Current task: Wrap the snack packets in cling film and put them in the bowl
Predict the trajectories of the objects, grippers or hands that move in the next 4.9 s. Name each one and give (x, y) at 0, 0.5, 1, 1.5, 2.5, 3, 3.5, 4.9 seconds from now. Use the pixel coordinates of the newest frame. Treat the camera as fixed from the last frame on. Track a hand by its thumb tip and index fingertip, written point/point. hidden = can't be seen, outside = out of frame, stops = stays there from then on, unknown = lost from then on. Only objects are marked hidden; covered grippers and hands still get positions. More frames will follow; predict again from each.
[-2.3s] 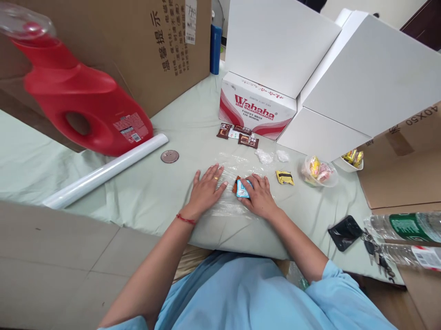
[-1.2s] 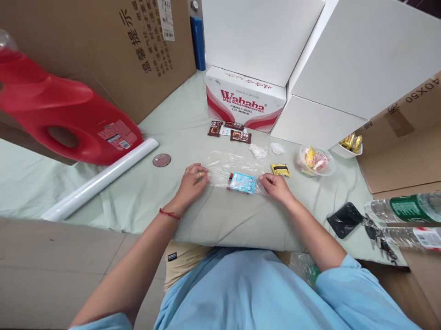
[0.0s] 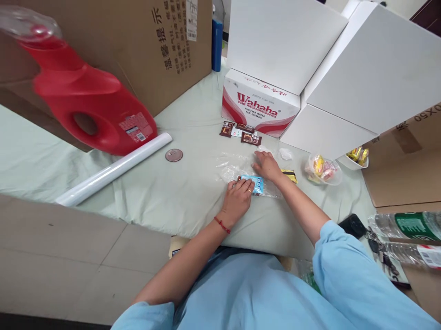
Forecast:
blue and brown snack packet: (252, 184) (252, 185) (245, 182) (246, 182) (249, 183) (250, 180) (249, 182) (277, 182)
clear cling film sheet: (245, 174) (251, 180) (243, 179) (246, 181) (249, 183) (257, 182) (255, 186) (277, 183)
left hand: (250, 191)/(257, 185) (250, 191)/(257, 185) (238, 190)/(247, 190) (236, 177)/(217, 167) (239, 172)/(217, 162) (251, 187)/(253, 182) (255, 205)/(259, 192) (222, 217)/(226, 207)
right hand: (254, 164)/(254, 155) (255, 168)/(253, 168) (249, 193)/(236, 184) (244, 193)/(234, 192) (245, 196)/(235, 191) (246, 197)/(238, 193) (269, 190)/(269, 189) (288, 179)/(282, 173)

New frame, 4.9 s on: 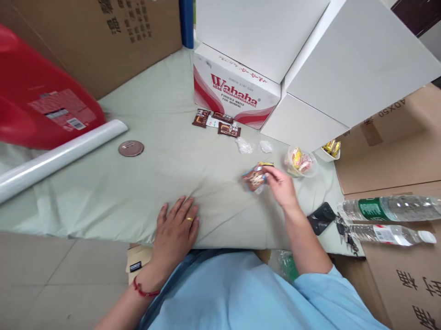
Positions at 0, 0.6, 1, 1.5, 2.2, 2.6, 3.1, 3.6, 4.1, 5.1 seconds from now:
blue and brown snack packet: (256, 177) (303, 164) (300, 168) (302, 168) stops
clear cling film sheet: (256, 179) (303, 165) (299, 169) (301, 169) (305, 170) stops
clear cling film sheet: (266, 146) (266, 146) (266, 146) (266, 146) (231, 173) (224, 178) (231, 182) (229, 181) (233, 172) (237, 173)
left hand: (196, 218)/(201, 207) (197, 216)/(203, 203) (196, 216)/(203, 203) (196, 216)/(201, 205) (197, 211)/(200, 203) (226, 177)/(222, 179) (216, 172)/(212, 178) (227, 182)/(222, 185) (211, 178)/(203, 178) (226, 166)/(224, 169)
right hand: (267, 174)/(261, 168) (308, 158)/(300, 157) (303, 167)/(303, 163) (290, 161)/(283, 157) (237, 173)/(239, 172) (232, 179)/(233, 178) (248, 175)/(248, 178) (240, 177)/(237, 183) (251, 174)/(254, 172) (254, 171)/(252, 170)

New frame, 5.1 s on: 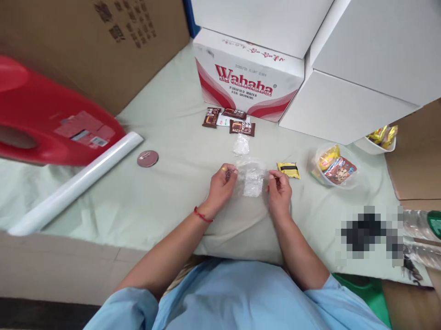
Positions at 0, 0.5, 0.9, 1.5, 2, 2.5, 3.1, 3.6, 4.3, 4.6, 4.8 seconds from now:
clear cling film sheet: (251, 179) (254, 178) (242, 196) (223, 235) (234, 233) (252, 239) (259, 246) (251, 235) (231, 226) (231, 236) (235, 229)
left hand: (237, 171)/(237, 174) (245, 191)/(250, 190) (235, 188)/(233, 191) (207, 222)/(206, 224) (193, 216)/(197, 214) (203, 240)/(209, 236) (226, 287)/(238, 277) (229, 235)/(223, 236) (205, 226)/(202, 223) (205, 205)/(206, 217) (202, 201)/(204, 212)
right hand: (271, 176)/(269, 174) (257, 184)/(260, 174) (275, 190)/(275, 194) (249, 224)/(250, 223) (279, 230)/(277, 225) (307, 236)/(311, 229) (252, 235)/(256, 230) (247, 241)/(253, 231) (250, 235)/(253, 233) (267, 226)/(269, 222) (271, 225)/(272, 221)

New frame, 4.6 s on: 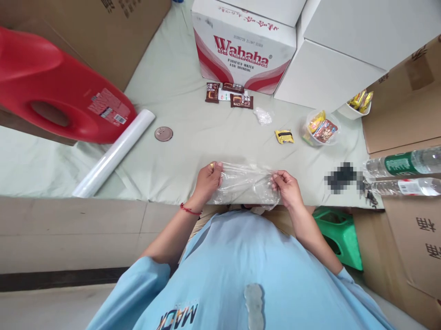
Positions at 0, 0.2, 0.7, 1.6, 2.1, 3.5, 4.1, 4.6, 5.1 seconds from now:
clear cling film sheet: (245, 185) (247, 182) (252, 180) (248, 168) stops
yellow snack packet: (284, 137) (284, 137) (284, 137) (284, 137) (284, 137) (257, 160) (242, 173) stops
left hand: (223, 163)/(224, 174) (219, 162)/(221, 172) (228, 176)/(235, 170) (230, 170)/(227, 155) stops
right hand: (271, 175)/(272, 175) (274, 175)/(274, 175) (274, 175)/(273, 176) (284, 149)/(283, 149) (274, 191)/(280, 177) (260, 171)/(257, 156) (247, 130)/(245, 127) (233, 107)/(235, 104) (237, 98)/(234, 99)

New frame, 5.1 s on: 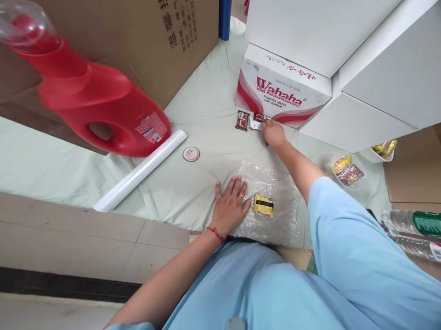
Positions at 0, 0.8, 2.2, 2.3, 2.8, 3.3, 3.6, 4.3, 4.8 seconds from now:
clear cling film sheet: (267, 204) (267, 204) (267, 204) (266, 205) (268, 201) (266, 192) (265, 190) stops
white snack packet: (256, 125) (259, 201) (270, 206) stops
left hand: (250, 200)/(248, 182) (249, 201)/(249, 182) (246, 199)/(248, 185) (243, 197)/(245, 183) (228, 209)/(252, 198) (241, 214)/(245, 205) (243, 190)/(234, 200) (261, 225)/(268, 220) (270, 212)/(275, 202)
right hand: (264, 128)/(260, 127) (264, 211)/(262, 202) (274, 245)/(275, 228) (276, 244)/(273, 233) (294, 230)/(288, 227) (289, 207)/(285, 206) (288, 202)/(285, 203) (271, 197)/(269, 196) (280, 182)/(277, 178)

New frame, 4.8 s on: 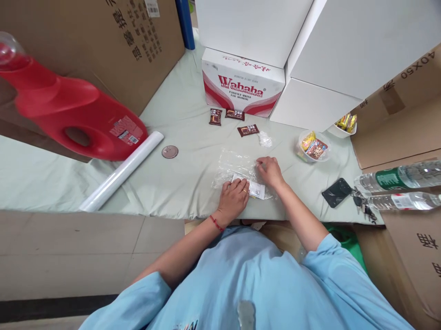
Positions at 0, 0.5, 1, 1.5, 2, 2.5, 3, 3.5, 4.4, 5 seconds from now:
clear cling film sheet: (243, 174) (247, 183) (237, 177) (242, 182) (243, 184) (252, 181) (251, 191) (253, 191) (249, 186) (248, 183)
white snack packet: (250, 187) (250, 187) (245, 183) (241, 184) (243, 185) (245, 180) (246, 187) (249, 189) (244, 185) (245, 183)
left hand: (248, 192)/(253, 184) (248, 192)/(251, 183) (237, 189)/(243, 186) (227, 171)/(216, 167) (227, 185)/(224, 175) (240, 188)/(243, 190) (244, 205)/(247, 186) (244, 204)/(247, 186) (245, 206)/(250, 193) (241, 203)/(253, 185)
right hand: (256, 166)/(254, 163) (250, 173)/(247, 172) (248, 196)/(237, 188) (248, 196)/(236, 193) (243, 202)/(239, 200) (246, 197)/(243, 202) (263, 198)/(258, 198) (262, 205)/(264, 205) (250, 186)/(251, 181) (256, 184)/(254, 178)

